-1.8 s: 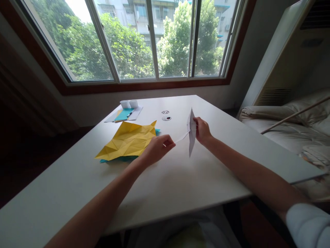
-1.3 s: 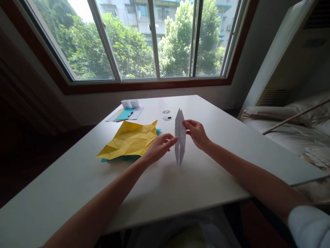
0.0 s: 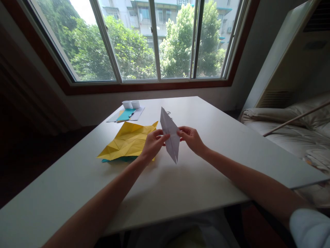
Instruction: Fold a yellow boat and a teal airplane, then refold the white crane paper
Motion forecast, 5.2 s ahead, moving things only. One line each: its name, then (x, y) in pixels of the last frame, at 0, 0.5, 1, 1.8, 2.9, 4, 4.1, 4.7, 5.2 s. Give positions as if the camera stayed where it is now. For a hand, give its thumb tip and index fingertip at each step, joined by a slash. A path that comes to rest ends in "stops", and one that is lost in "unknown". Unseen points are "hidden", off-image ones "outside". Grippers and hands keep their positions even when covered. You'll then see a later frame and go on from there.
white origami paper: (171, 134) (172, 133) (164, 136) (171, 134) (169, 130) (167, 131) (166, 131) (166, 124) (165, 125)
left hand: (171, 135)/(170, 134) (165, 130)/(167, 134) (166, 135)/(158, 125) (164, 129)/(165, 138) (166, 133)/(168, 130) (167, 132)/(163, 128) (165, 131)/(163, 131) (163, 131)/(156, 124) (164, 131)/(161, 130)
right hand: (177, 131)/(174, 132) (179, 128)/(177, 129) (174, 134)/(175, 127) (172, 137)/(172, 131) (176, 131)/(177, 126) (172, 135)/(173, 129) (173, 136)/(172, 130) (172, 143)/(165, 139) (172, 145)/(163, 140)

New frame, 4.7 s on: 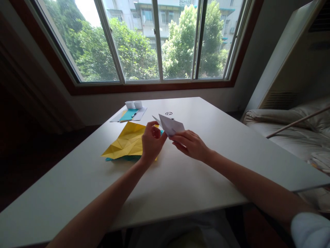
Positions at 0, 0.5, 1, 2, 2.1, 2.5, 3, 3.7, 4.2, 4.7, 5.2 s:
white origami paper: (170, 126) (169, 127) (175, 136) (173, 137) (173, 137) (177, 135) (163, 129) (182, 127) (175, 130) (173, 128) (174, 125)
left hand: (167, 132)/(160, 126) (168, 133)/(165, 131) (167, 136)/(168, 135) (170, 140)/(168, 137) (169, 142)/(167, 138) (165, 142)/(164, 142) (164, 138)/(162, 134) (158, 125)/(155, 130) (169, 134)/(162, 131) (168, 137)/(166, 134) (165, 135)/(164, 137)
right hand: (176, 144)/(169, 140) (176, 146)/(168, 141) (184, 129)/(181, 124) (184, 132)/(180, 129) (185, 131)/(181, 128) (187, 127)/(185, 126) (185, 128)/(181, 122) (186, 126)/(186, 128) (178, 131)/(176, 133) (176, 136)/(173, 133) (175, 141)/(172, 136)

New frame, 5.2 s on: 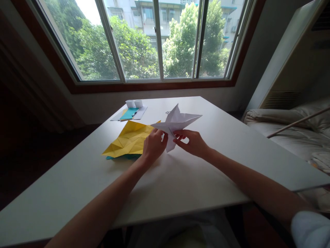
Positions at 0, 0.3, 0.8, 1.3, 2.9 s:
white origami paper: (175, 124) (174, 125) (167, 119) (168, 120) (145, 132)
left hand: (166, 134)/(165, 135) (164, 130)/(163, 133) (155, 127)/(154, 128) (152, 129)/(149, 127) (129, 129)/(126, 127)
right hand: (176, 140)/(173, 135) (182, 132)/(182, 129) (181, 132)/(180, 129) (180, 125)/(179, 128) (170, 127)/(168, 125)

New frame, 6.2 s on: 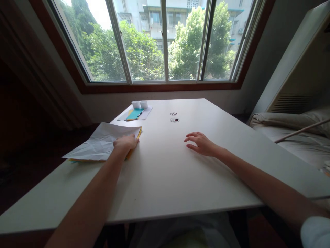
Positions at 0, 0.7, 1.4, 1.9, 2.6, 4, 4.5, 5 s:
right hand: (187, 145)/(184, 143) (191, 146)/(188, 143) (190, 147)/(191, 137) unknown

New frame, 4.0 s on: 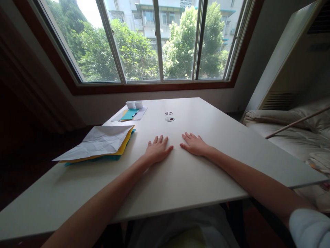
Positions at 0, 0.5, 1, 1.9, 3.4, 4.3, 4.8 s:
white origami paper: (98, 143) (98, 143) (98, 143) hidden (174, 141) (174, 143) (177, 153)

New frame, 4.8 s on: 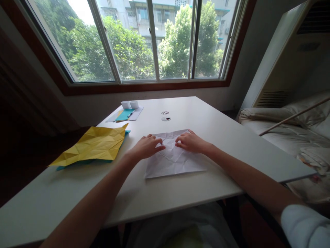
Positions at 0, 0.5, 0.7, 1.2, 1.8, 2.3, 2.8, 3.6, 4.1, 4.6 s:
white origami paper: (172, 154) (172, 157) (172, 157) (171, 154) (169, 148) (172, 148) (169, 145) (170, 143) (172, 144) (173, 148)
left hand: (166, 147)/(162, 145) (169, 153)/(168, 138) (165, 151)/(162, 137) (157, 143)/(150, 134) (155, 140)/(153, 134) (157, 144)/(156, 140) (155, 141)/(154, 135) (155, 141)/(154, 135) (152, 146)/(155, 140) (150, 143)/(152, 141)
right hand: (176, 145)/(176, 144) (175, 149)/(173, 137) (179, 148)/(178, 135) (186, 146)/(183, 133) (185, 146)/(183, 137) (185, 145)/(183, 137) (187, 138)/(186, 129) (188, 139)/(189, 138) (191, 138)/(190, 138) (192, 139)/(190, 138)

